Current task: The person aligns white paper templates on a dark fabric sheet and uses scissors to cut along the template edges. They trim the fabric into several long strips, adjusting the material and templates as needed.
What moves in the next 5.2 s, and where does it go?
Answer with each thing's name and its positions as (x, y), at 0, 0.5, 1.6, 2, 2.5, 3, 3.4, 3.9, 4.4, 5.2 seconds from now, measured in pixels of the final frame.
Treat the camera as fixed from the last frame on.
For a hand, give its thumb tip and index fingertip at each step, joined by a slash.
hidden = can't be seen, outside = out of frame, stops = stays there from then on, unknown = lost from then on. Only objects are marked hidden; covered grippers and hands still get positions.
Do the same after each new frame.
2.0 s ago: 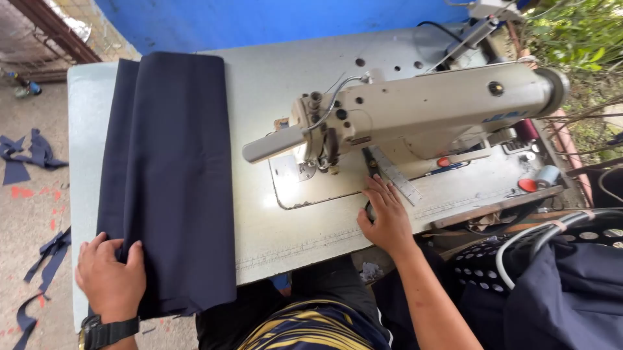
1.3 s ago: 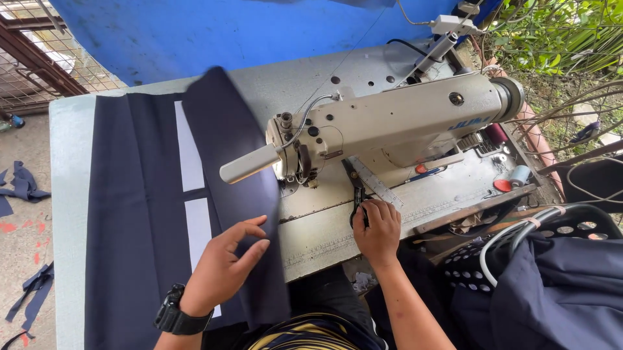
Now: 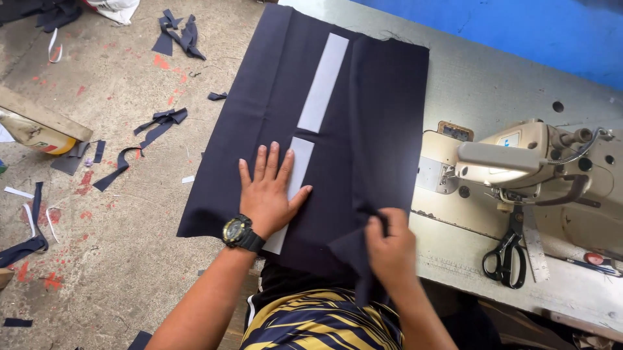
navy fabric sheet with white templates: (313, 151) (328, 159) (315, 155) (315, 154) (332, 154) (324, 156) stops
left hand: (309, 189)/(291, 150) (303, 175)/(279, 140) (310, 185)/(290, 150) (329, 185)/(323, 175) (424, 198)/(427, 173) (286, 178)/(262, 144) (275, 178)/(250, 144) stops
right hand: (375, 221)/(380, 213) (446, 248)/(452, 239) (371, 219)/(371, 207) (368, 222)/(371, 225) (458, 244)/(456, 235) (382, 189)/(388, 186) (394, 135)/(414, 118) (409, 91)/(436, 87) (378, 106)/(379, 110) (422, 109)/(423, 110)

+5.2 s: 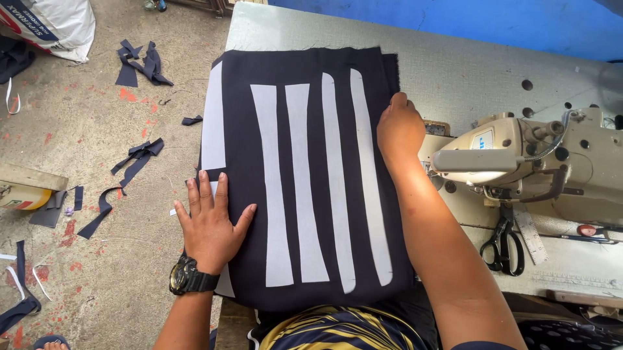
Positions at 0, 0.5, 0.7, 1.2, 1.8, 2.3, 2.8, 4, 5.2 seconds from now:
navy fabric sheet with white templates: (300, 177) (303, 172) (301, 172) (307, 148) (312, 154) (317, 145) (317, 146) (302, 147) (300, 160)
black scissors: (504, 236) (504, 236) (504, 236) (504, 236) (504, 236) (504, 236) (504, 236) (508, 231) (411, 297)
left hand: (253, 207)/(223, 176) (262, 205)/(226, 174) (285, 203)/(255, 168) (327, 185)/(310, 152) (336, 41)/(329, 21) (349, 34)/(344, 36) (363, 39)/(364, 30) (302, 117)/(272, 83) (297, 118)/(268, 87)
right hand: (393, 110)/(394, 110) (349, 192)/(371, 166) (370, 214)/(391, 189) (404, 237)/(408, 218) (401, 252)/(405, 231) (408, 247)/(409, 251) (411, 255)/(413, 260) (501, 255)/(513, 232) outside/(417, 312)

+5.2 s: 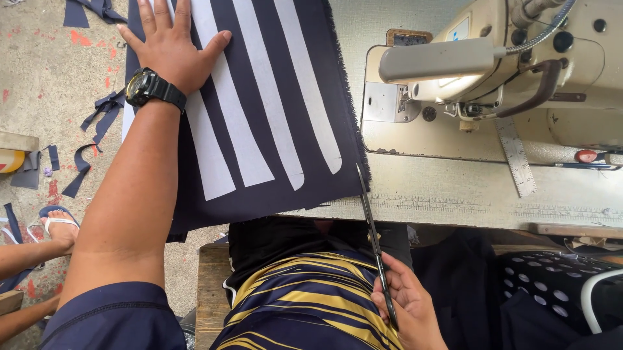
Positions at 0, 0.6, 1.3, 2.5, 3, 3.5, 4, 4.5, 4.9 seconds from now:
navy fabric sheet with white templates: (243, 92) (242, 99) (241, 105) (235, 117) (235, 121) (235, 125) (235, 131) stops
black scissors: (375, 240) (371, 233) (362, 211) (358, 201) (354, 192) (351, 185) (349, 170) (343, 149) (341, 134)
left hand: (226, 33)/outside (228, 40)/outside (231, 57)/(188, 11) (242, 99)/(201, 52) (246, 119)/(206, 72) (250, 137)/(211, 90) (253, 151)/(214, 103) stops
right hand: (373, 295)/(382, 255) (369, 285)/(379, 247) (357, 259)/(367, 224) (352, 252)/(365, 216) (349, 242)/(363, 209) (345, 235)/(358, 202) (341, 218)/(356, 188) (335, 193)/(350, 167) (334, 175)/(349, 151)

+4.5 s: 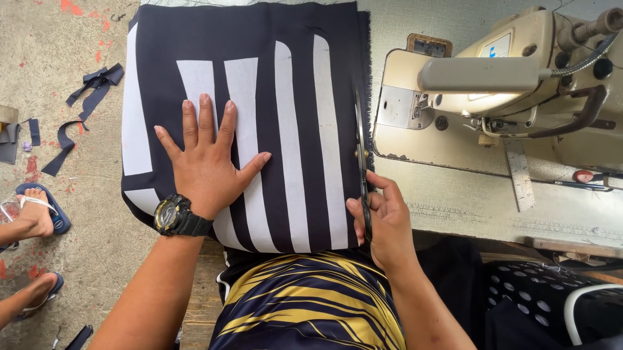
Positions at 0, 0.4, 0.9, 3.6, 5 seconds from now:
navy fabric sheet with white templates: (248, 131) (247, 133) (248, 133) (258, 98) hidden
black scissors: (362, 158) (363, 143) (359, 116) (363, 228) (353, 212)
left hand: (267, 156)/(232, 102) (268, 157)/(233, 103) (269, 158)/(233, 103) (236, 42)/(209, 30) unknown
right hand: (349, 201)/(363, 175) (349, 184)/(364, 159) (344, 155)/(361, 133) (362, 280)/(369, 241) (351, 266)/(360, 229)

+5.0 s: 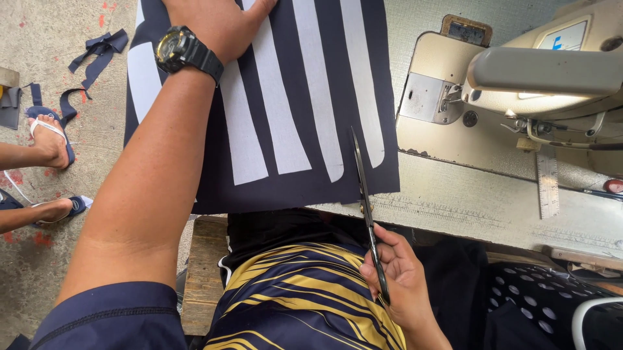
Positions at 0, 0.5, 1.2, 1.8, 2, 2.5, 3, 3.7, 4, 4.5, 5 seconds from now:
navy fabric sheet with white templates: hidden (265, 96) (262, 103) (264, 108) (264, 109) (263, 112) (265, 111) (262, 111) stops
black scissors: (367, 211) (363, 205) (360, 206) (359, 200) (356, 192) (354, 184) (353, 165) (349, 137) (347, 116) (345, 92) (344, 68)
right hand: (361, 268)/(373, 228) (355, 260)/(368, 222) (351, 262)/(364, 222) (349, 254)/(362, 215) (346, 247)/(361, 209) (343, 239)/(358, 201) (340, 218)/(356, 183) (336, 186)/(353, 156) (333, 165)/(352, 134) (330, 139)/(350, 110) (332, 115)/(350, 86)

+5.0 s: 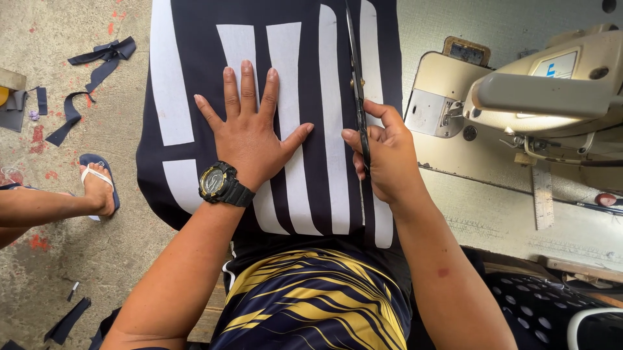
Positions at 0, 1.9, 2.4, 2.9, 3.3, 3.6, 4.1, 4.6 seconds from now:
navy fabric sheet with white templates: (274, 122) (260, 105) (259, 87) (261, 86) (259, 88) (258, 99) (259, 88) (260, 77)
black scissors: (357, 87) (504, 206) stops
narrow navy fabric strip with one white template: hidden (368, 127) (368, 127) (368, 127) (366, 116) (368, 126) (366, 101) (414, 99)
left hand: (311, 126)/(274, 68) (312, 83)/(271, 25) (312, 77)/(268, 21) (310, 79)/(265, 24) (312, 82)/(266, 23) (312, 74)/(269, 19) (310, 65)/(270, 4) (306, 49)/outside
right hand: (345, 131)/(361, 104) outside unknown

